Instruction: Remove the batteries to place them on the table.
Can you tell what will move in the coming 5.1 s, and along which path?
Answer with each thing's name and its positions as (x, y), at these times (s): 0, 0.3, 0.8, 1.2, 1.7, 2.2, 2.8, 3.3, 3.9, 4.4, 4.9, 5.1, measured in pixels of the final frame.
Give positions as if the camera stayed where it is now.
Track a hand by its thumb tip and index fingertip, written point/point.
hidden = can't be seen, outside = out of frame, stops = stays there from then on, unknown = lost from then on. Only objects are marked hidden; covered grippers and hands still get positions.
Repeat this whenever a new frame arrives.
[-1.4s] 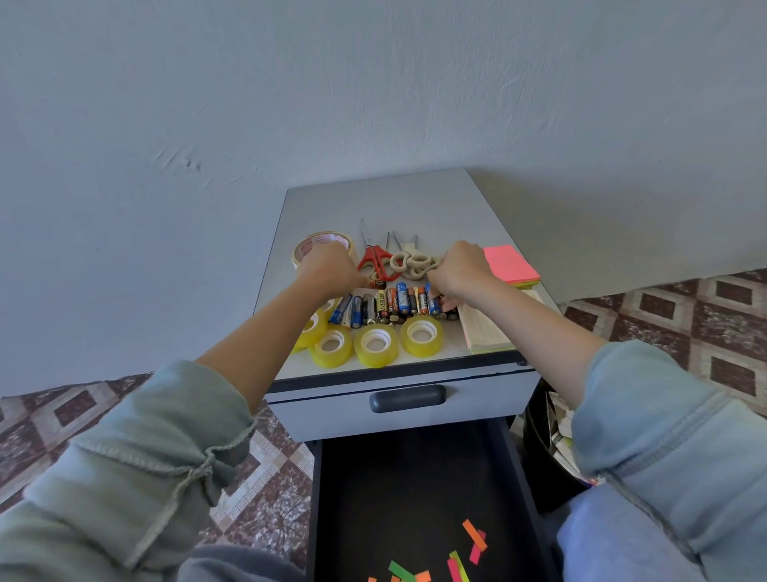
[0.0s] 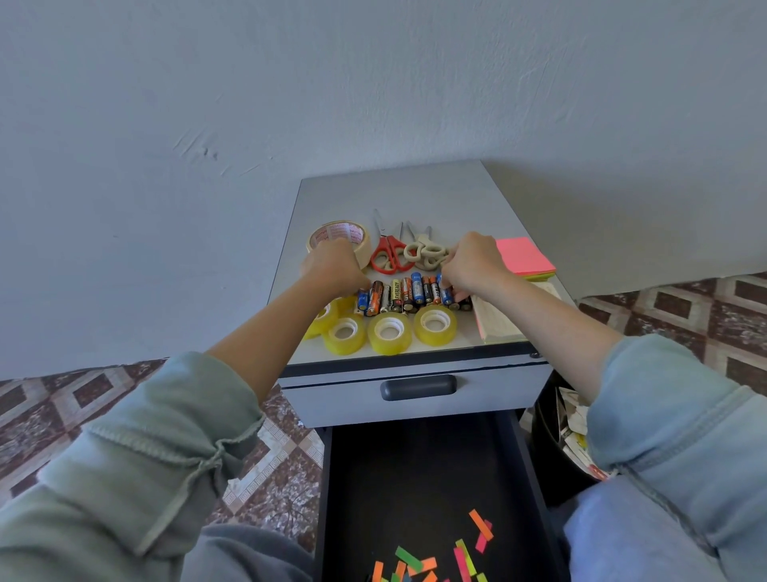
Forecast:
black battery: hidden outside outside outside hidden hidden (404, 457) (390, 339) (385, 294) stops
left hand: (370, 281)/(354, 277) (358, 274)/(353, 282) (396, 400)/(398, 414) (370, 556)/(377, 564) outside (379, 579)/(375, 581) (407, 453)/(403, 447) (396, 333)/(391, 321) (386, 283)/(382, 273) (383, 286)/(386, 282) (396, 521)/(395, 526) (370, 548)/(370, 553)
right hand: (446, 279)/(446, 273) (453, 268)/(449, 269) (426, 382)/(427, 387) (426, 551)/(417, 552) (478, 544)/(472, 550) (462, 544)/(454, 552) (422, 393)/(427, 408) (462, 344)/(455, 336) (469, 337)/(467, 346) (468, 337)/(461, 347) (428, 491)/(424, 492) (436, 519)/(432, 524)

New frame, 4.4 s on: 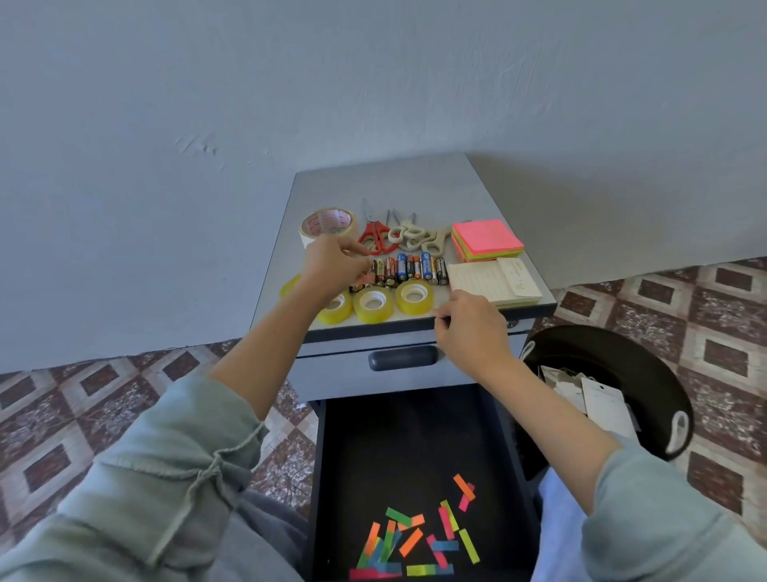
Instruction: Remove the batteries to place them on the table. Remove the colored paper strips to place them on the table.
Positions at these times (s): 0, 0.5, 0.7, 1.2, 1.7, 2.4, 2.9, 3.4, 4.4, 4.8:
green paper strips: (398, 517) (398, 517) (398, 517) (398, 517) (393, 525) (387, 544) (387, 544) (404, 546) (417, 504) (372, 530)
left hand: (366, 263)/(369, 260) (380, 472)/(379, 476) (358, 501)/(358, 505) (392, 506)/(394, 496) (391, 517)/(392, 512) (366, 558)/(362, 554) (364, 547)/(370, 553) (364, 542)/(365, 539) (376, 548)/(377, 557) (371, 533)/(371, 526)
right hand: (442, 307)/(438, 317) (409, 448)/(406, 449) (419, 477)/(415, 481) (464, 466)/(458, 471) (449, 496)/(444, 492) (433, 552)/(430, 555) (431, 542)/(431, 544) (410, 551)/(406, 543) (428, 509)/(425, 506) (433, 573)/(432, 569)

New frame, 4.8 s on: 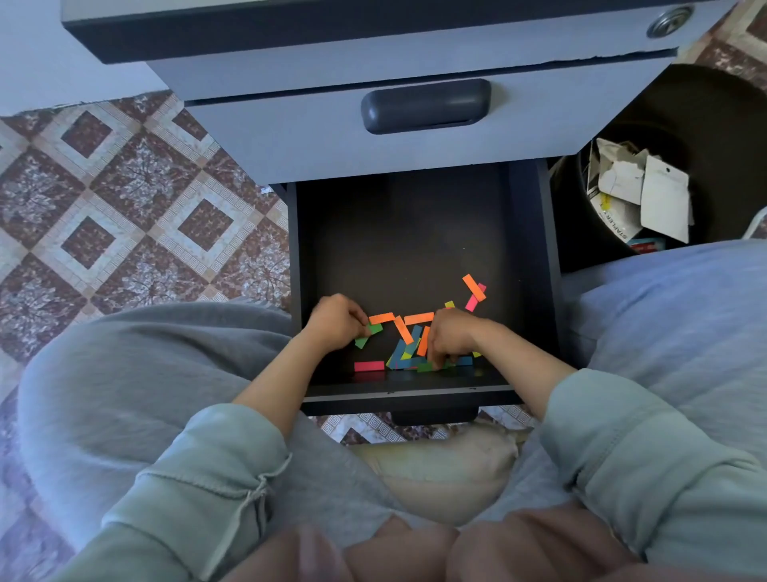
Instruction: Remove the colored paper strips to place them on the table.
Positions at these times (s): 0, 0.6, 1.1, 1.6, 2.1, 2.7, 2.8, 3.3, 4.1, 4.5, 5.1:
green paper strips: (369, 334) (412, 315) (419, 314) (404, 319) (407, 318) (425, 316) (423, 315) (428, 313) (444, 307) (437, 304) (415, 299)
left hand: (367, 332)/(366, 325) (396, 349)/(400, 347) (369, 316)/(370, 315) (395, 320)/(395, 317) (401, 316)/(398, 313) (386, 340)/(361, 327) (376, 329)/(354, 322) (414, 358)/(387, 341) (409, 347)/(394, 330) (405, 344)/(404, 338) (410, 303)/(410, 300)
right hand: (433, 365)/(431, 360) (425, 315)/(417, 317) (430, 315)/(423, 318) (413, 320)/(408, 318) (404, 314)/(401, 315) (425, 310)/(429, 305) (423, 309)/(428, 305) (428, 305)/(430, 301) (443, 302)/(445, 302) (440, 300)/(433, 299) (420, 301)/(416, 294)

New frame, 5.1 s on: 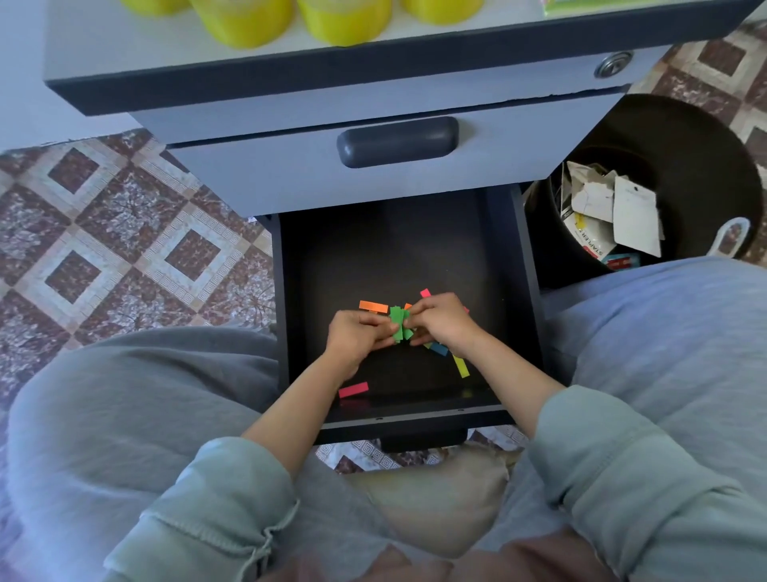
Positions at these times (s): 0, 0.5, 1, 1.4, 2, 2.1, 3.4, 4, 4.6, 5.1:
green paper strips: (400, 323) (393, 321) (393, 334) (393, 335) (386, 325) (384, 322) (381, 272) (430, 227) (510, 124) outside
left hand: (396, 327)/(396, 323) (386, 325)/(387, 323) (389, 343)/(402, 304) (391, 335)/(401, 313) (386, 323)/(384, 307) (382, 319)/(381, 303) (380, 270)/(373, 254) (430, 231)/(422, 208) (509, 155)/(485, 112) (466, 94)/(483, 56)
right hand: (406, 324)/(402, 317) (392, 321)/(389, 318) (397, 334)/(388, 330) (393, 333)/(392, 317) (386, 330)/(388, 316) (391, 330)/(401, 321) (381, 272)/(378, 262) (438, 231)/(430, 206) (535, 127)/(519, 116) outside

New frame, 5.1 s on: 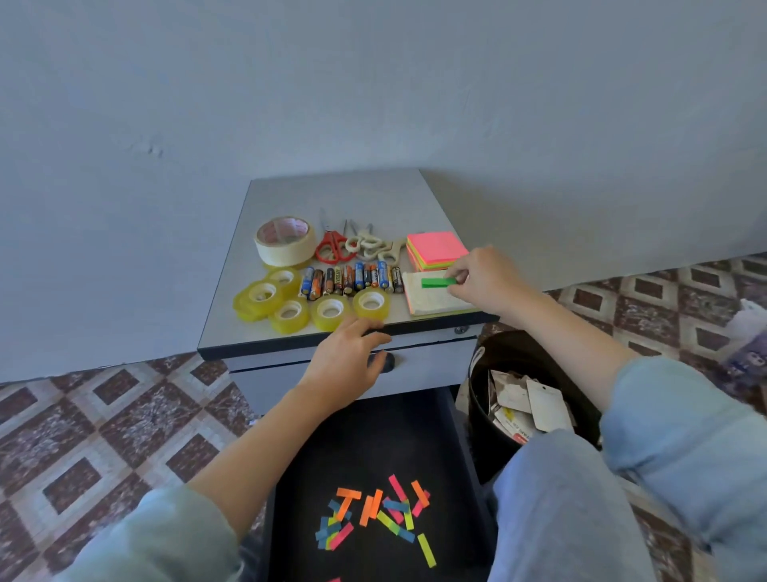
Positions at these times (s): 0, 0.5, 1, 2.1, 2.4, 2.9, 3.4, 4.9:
green paper strips: (437, 282) (423, 275) (422, 276) (425, 275) (425, 275) hidden hidden hidden
pink paper strips: (336, 580) (336, 580) (336, 580) (336, 580) (336, 580) (336, 580) (337, 570) (357, 491)
left hand: (381, 348)/(389, 333) (376, 358)/(384, 354) (380, 346)/(386, 343) (337, 485)/(339, 486) (310, 525)/(313, 526) (332, 578)/(322, 571) (329, 553)/(329, 554) (355, 497)/(356, 481)
right hand: (452, 280)/(444, 273) (445, 274)/(436, 282) (446, 276)/(436, 281) (379, 459)/(381, 462) (383, 500)/(383, 503) (394, 503)/(391, 507) (392, 497)/(391, 499) (403, 487)/(401, 490)

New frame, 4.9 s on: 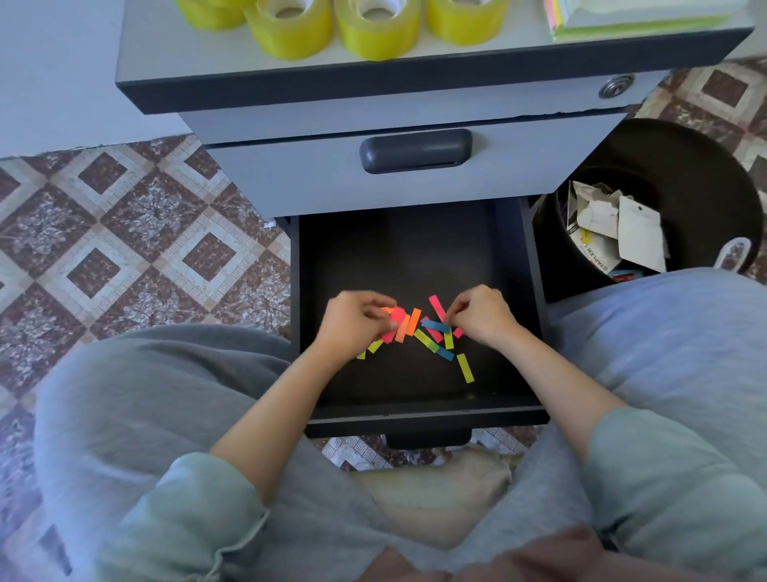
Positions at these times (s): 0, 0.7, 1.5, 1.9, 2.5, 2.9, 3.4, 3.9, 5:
orange paper strip: (464, 315) (464, 315) (456, 304) (455, 304) (452, 297) hidden hidden hidden hidden
left hand: (394, 321)/(395, 304) (387, 324)/(390, 316) (394, 307)/(397, 300) (395, 308)/(397, 302) (395, 312)/(398, 306) (392, 314)/(395, 309) (389, 314)/(394, 309) (391, 312)/(394, 307) (391, 331)/(389, 325)
right hand: (448, 312)/(445, 313) (456, 321)/(470, 328) (453, 319)/(463, 322) (461, 323)/(467, 316) (455, 313)/(453, 309) (432, 316)/(433, 310) (437, 310)/(439, 297) (433, 307)/(425, 307) (405, 319)/(399, 314)

